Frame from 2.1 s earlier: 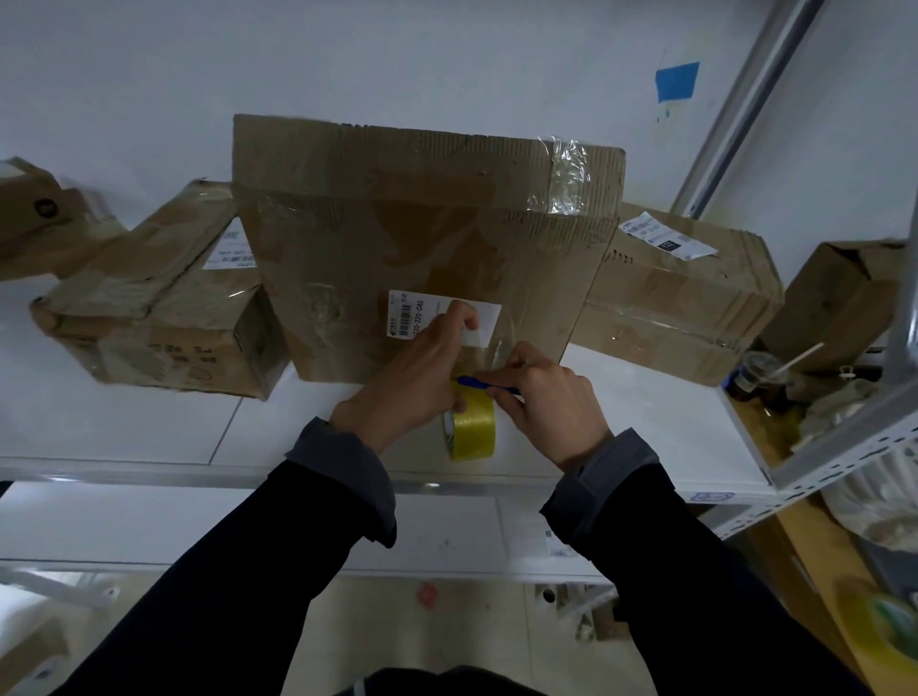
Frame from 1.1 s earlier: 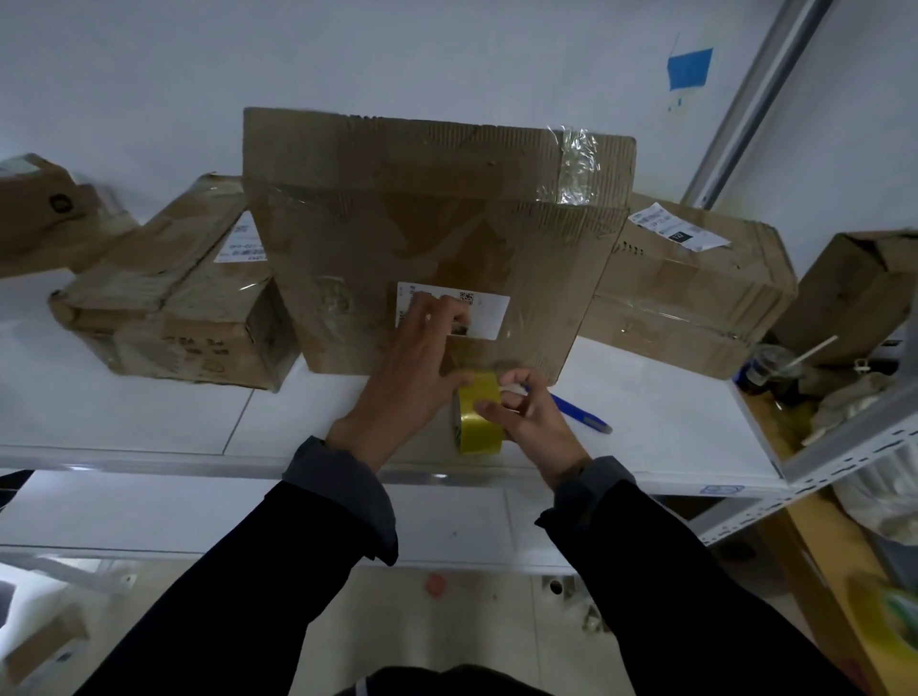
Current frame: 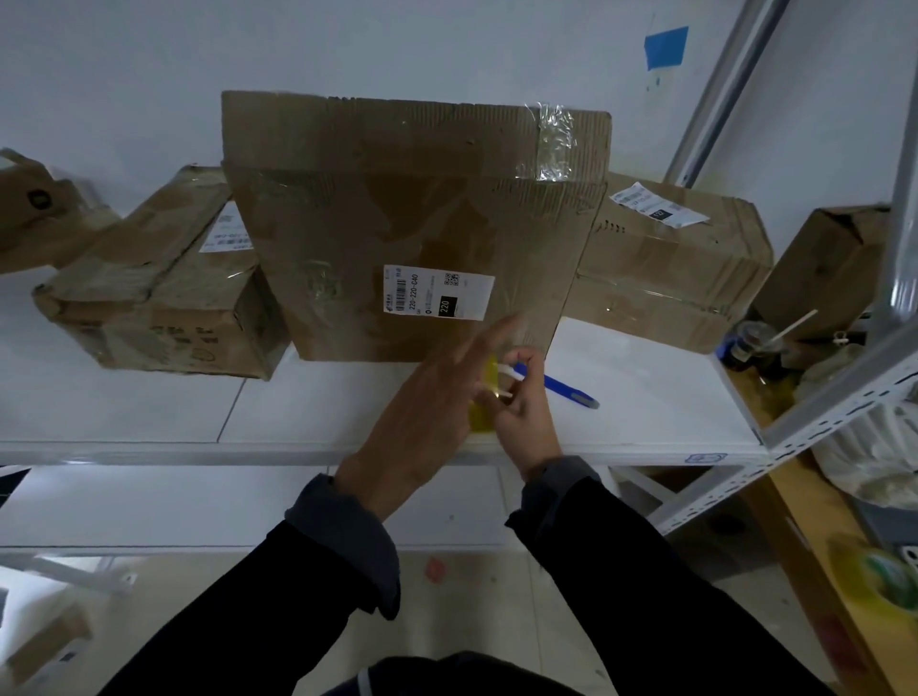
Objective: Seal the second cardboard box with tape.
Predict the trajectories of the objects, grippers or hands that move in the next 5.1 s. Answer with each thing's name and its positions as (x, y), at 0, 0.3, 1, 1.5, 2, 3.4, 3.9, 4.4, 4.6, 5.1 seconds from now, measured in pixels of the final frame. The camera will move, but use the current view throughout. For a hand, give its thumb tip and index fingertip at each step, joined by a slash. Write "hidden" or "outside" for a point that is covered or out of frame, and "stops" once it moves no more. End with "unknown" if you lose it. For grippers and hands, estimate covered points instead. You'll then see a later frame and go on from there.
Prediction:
large cardboard box: (416, 230) (416, 230) (416, 230) (416, 230) (416, 230) (416, 230) (416, 230) (416, 230) (428, 228) (455, 262)
yellow tape roll: (485, 397) (478, 401) (485, 406) (532, 404) (657, 378) (672, 377) stops
blue utility knife: (556, 386) (556, 386) (556, 386) (556, 386) (556, 386) (568, 351) (582, 372) stops
small piece of clear tape: hidden hidden hidden hidden (543, 324) (561, 318) (595, 265) (666, 252) (660, 265) (631, 243)
left hand: (480, 379)/(504, 312) (481, 369)/(494, 291) (481, 369)/(478, 293) (512, 377)/(491, 294) (554, 322)/(559, 302) (567, 305)/(557, 299) (603, 243)/(591, 235) (649, 135)/(600, 25) (619, 195)/(559, 142) (593, 234)/(562, 189)
right hand: (471, 388)/(496, 364) (470, 397)/(490, 391) (478, 406)/(491, 399) (524, 406)/(550, 390) (610, 385)/(624, 370) (579, 373)/(563, 367) (602, 264)/(595, 265) (676, 254)/(670, 255) (663, 270)/(664, 269) (621, 253)/(625, 256)

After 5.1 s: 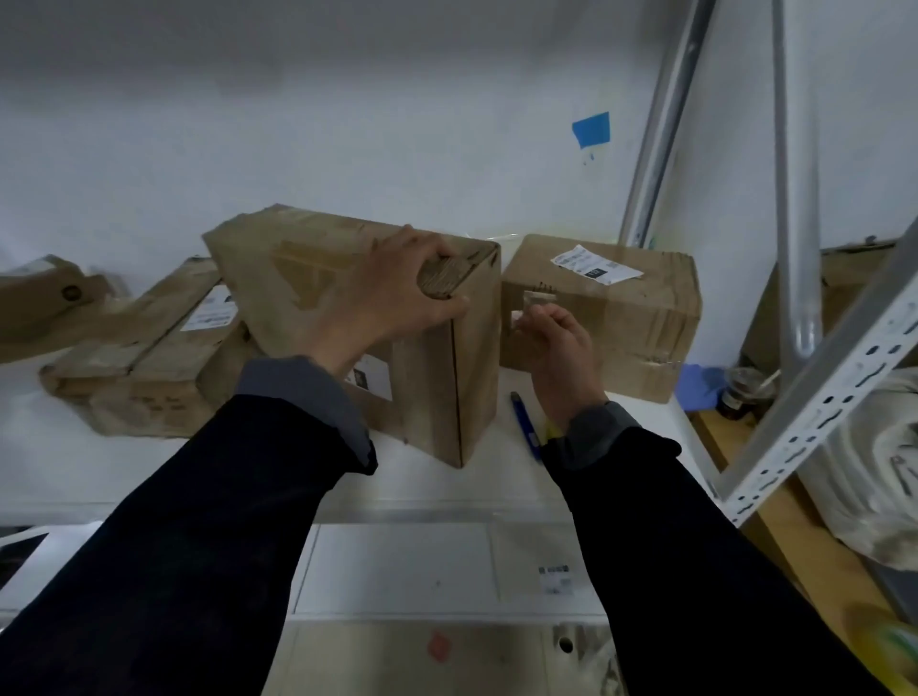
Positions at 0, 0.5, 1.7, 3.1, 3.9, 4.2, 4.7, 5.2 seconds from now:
large cardboard box: (366, 330) (344, 356) (317, 348) (318, 355) (336, 342) (337, 346) (345, 335) (347, 324)
small piece of clear tape: (534, 304) hidden (344, 415) (340, 422) hidden hidden hidden hidden
left hand: (471, 301)/(457, 262) (347, 321)/(369, 264) (325, 297)/(292, 246) (329, 302)/(298, 246) (280, 320)/(313, 241) (299, 329)/(311, 241) (300, 329)/(335, 233) (368, 313)/(346, 221)
right hand: (528, 313)/(529, 316) (446, 322)/(456, 339) (337, 412)/(343, 419) (333, 418)/(369, 415) (422, 313)/(461, 288) (433, 313)/(463, 295) (459, 327)/(489, 308) (526, 377)/(543, 373)

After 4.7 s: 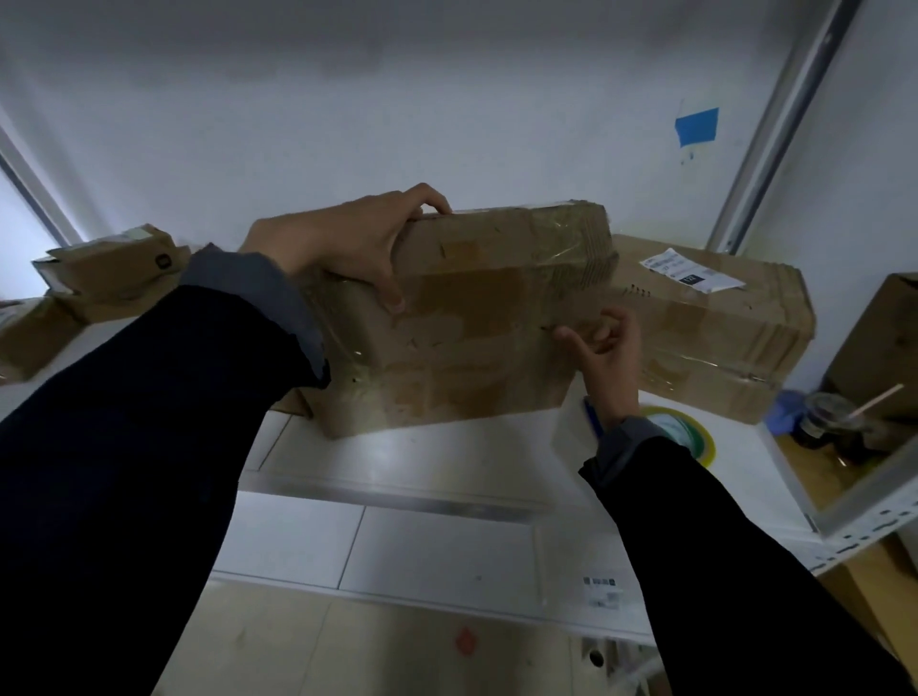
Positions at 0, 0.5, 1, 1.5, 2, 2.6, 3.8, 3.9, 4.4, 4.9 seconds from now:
large cardboard box: (445, 323) (439, 312) (427, 294) stops
yellow tape roll: (677, 438) (677, 438) (668, 441) (550, 440) (498, 445) (499, 448) (495, 432) stops
blue utility knife: (594, 419) (594, 419) (594, 419) (594, 419) (594, 419) (594, 419) (542, 406) (536, 406) stops
left hand: (406, 313)/(447, 219) (463, 302)/(449, 208) (548, 296)/(537, 243) (534, 382)/(538, 389) (487, 382)/(486, 394) (509, 428)/(501, 394) (498, 426)/(500, 363) stops
right hand: (557, 324)/(590, 307) (613, 382)/(631, 380) (666, 456)/(657, 443) (558, 461)/(564, 449) (514, 463)/(510, 449) (506, 430)/(506, 438) (542, 410)/(544, 406) (535, 410)/(539, 409) (525, 413)/(526, 411) (530, 414)/(531, 411)

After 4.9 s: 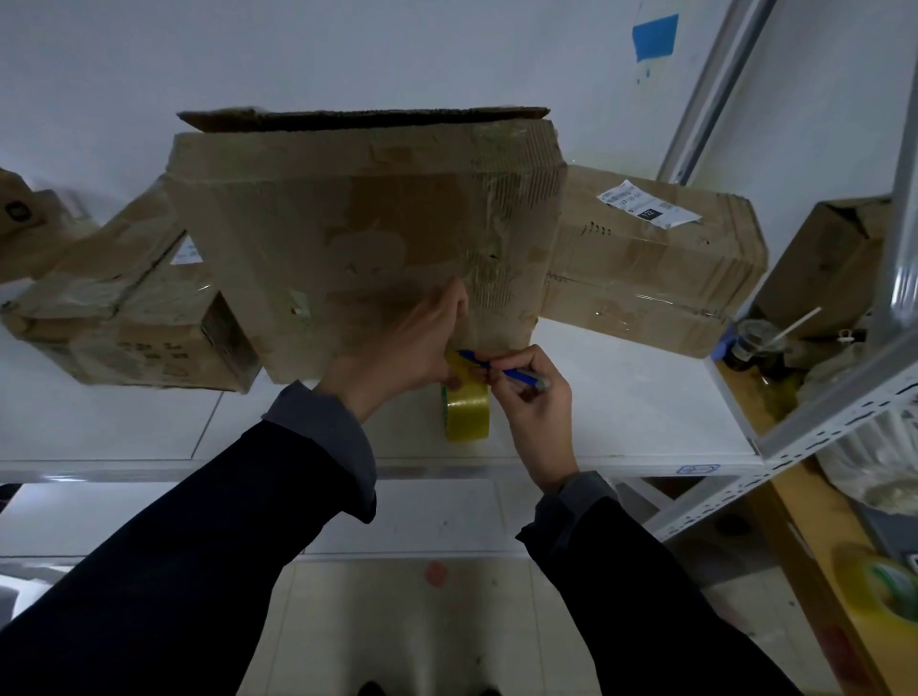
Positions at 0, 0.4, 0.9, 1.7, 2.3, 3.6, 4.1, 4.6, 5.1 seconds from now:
yellow tape roll: (465, 405) (466, 403) (466, 409) (467, 417) (489, 418) (545, 388) (578, 377) stops
blue utility knife: (505, 370) (570, 382) (620, 387) stops
small piece of clear tape: hidden hidden hidden hidden (485, 374) (509, 358) (495, 357) (484, 336) (491, 283)
left hand: (462, 389)/(458, 321) (464, 397)/(453, 324) (466, 413)/(449, 322) (463, 367)/(503, 306) (488, 375)/(512, 299) (513, 343)/(508, 332) (495, 343)/(493, 340) (483, 320)/(483, 317) (490, 263)/(494, 245)
right hand: (495, 372)/(496, 369) (543, 382)/(548, 379) (497, 386)/(498, 390) (468, 435)/(487, 413) (489, 407)/(495, 395) (543, 417)/(539, 378) (538, 373)/(538, 367) (487, 347)/(487, 341) (495, 291)/(497, 292)

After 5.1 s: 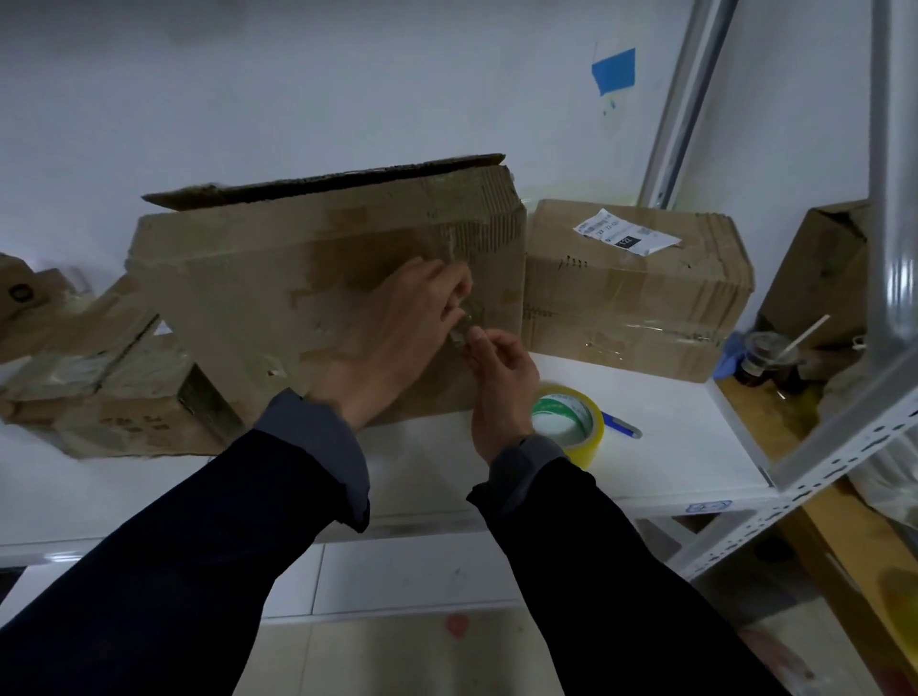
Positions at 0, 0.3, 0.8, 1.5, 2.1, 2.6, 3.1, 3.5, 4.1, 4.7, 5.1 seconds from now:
large cardboard box: (337, 294) (337, 294) (337, 294) (335, 279) (334, 281) (336, 281) (327, 290) (302, 316) stops
yellow tape roll: (562, 426) (562, 426) (562, 426) (562, 426) (562, 426) (562, 426) (562, 426) (551, 423) (473, 441) (452, 456) (462, 254)
small piece of clear tape: (463, 330) (464, 328) (461, 317) (462, 308) hidden hidden hidden hidden hidden hidden hidden
left hand: (460, 310)/(461, 293) (458, 311)/(468, 263) (447, 305)/(457, 266) (446, 293)/(451, 265) (462, 301)/(428, 185) (463, 281)/(438, 209) (466, 293)/(442, 215) (465, 332)/(469, 293) (459, 407)/(461, 399) (431, 354)/(428, 368) (425, 126)/(424, 136)
right hand: (470, 336)/(473, 336) (464, 338)/(465, 347) (460, 329)/(471, 337) (463, 305)/(515, 267) (462, 303)/(515, 260) (475, 281)/(510, 260) (505, 334)/(524, 312) (530, 466)/(545, 443) (489, 452)/(492, 435) (460, 402)/(463, 408) (482, 256)/(474, 254)

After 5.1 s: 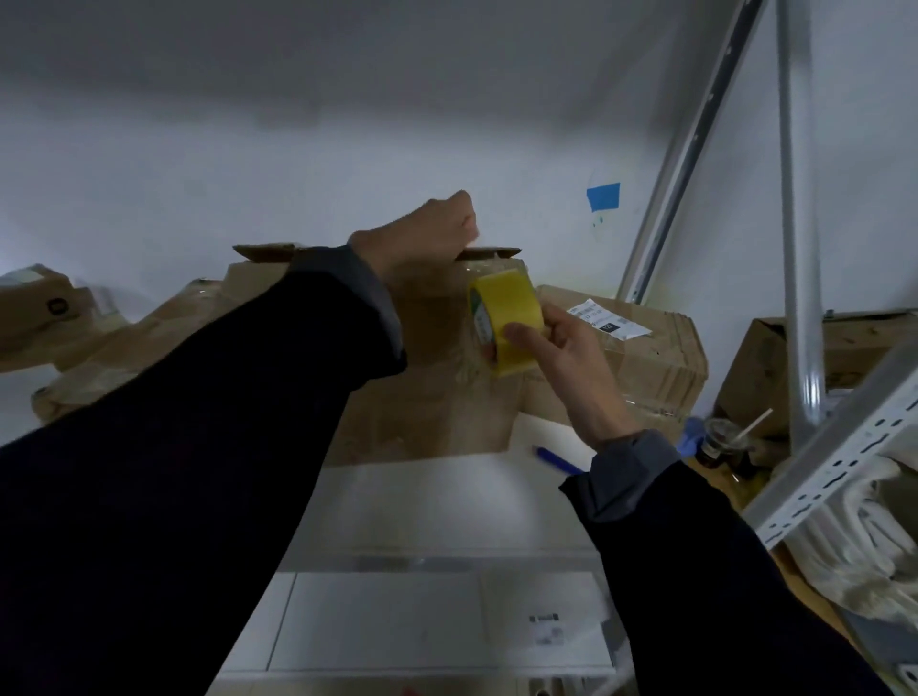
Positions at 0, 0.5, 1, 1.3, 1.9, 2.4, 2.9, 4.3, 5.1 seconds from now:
large cardboard box: (402, 366) (402, 366) (405, 339) (406, 339) (406, 346) (391, 351) (390, 353) (391, 357) (374, 359)
yellow tape roll: (506, 323) (507, 342) (504, 350) (499, 355) (499, 359) (494, 357) (493, 366) (471, 439) (507, 388)
left hand: (470, 226)/(468, 233) (466, 177)/(472, 185) (483, 213)/(485, 215) (478, 224)/(479, 227) (476, 266)/(458, 276) (458, 230)/(457, 237) (514, 316)/(504, 257) (450, 339)/(479, 265) (436, 258)/(447, 223)
right hand: (511, 326)/(503, 323) (500, 318)/(491, 324) (501, 329)/(492, 336) (493, 335)/(487, 343) (490, 349)/(484, 352) (484, 347)/(483, 341) (476, 363)/(472, 363) (467, 411)/(477, 420) (500, 403)/(524, 399)

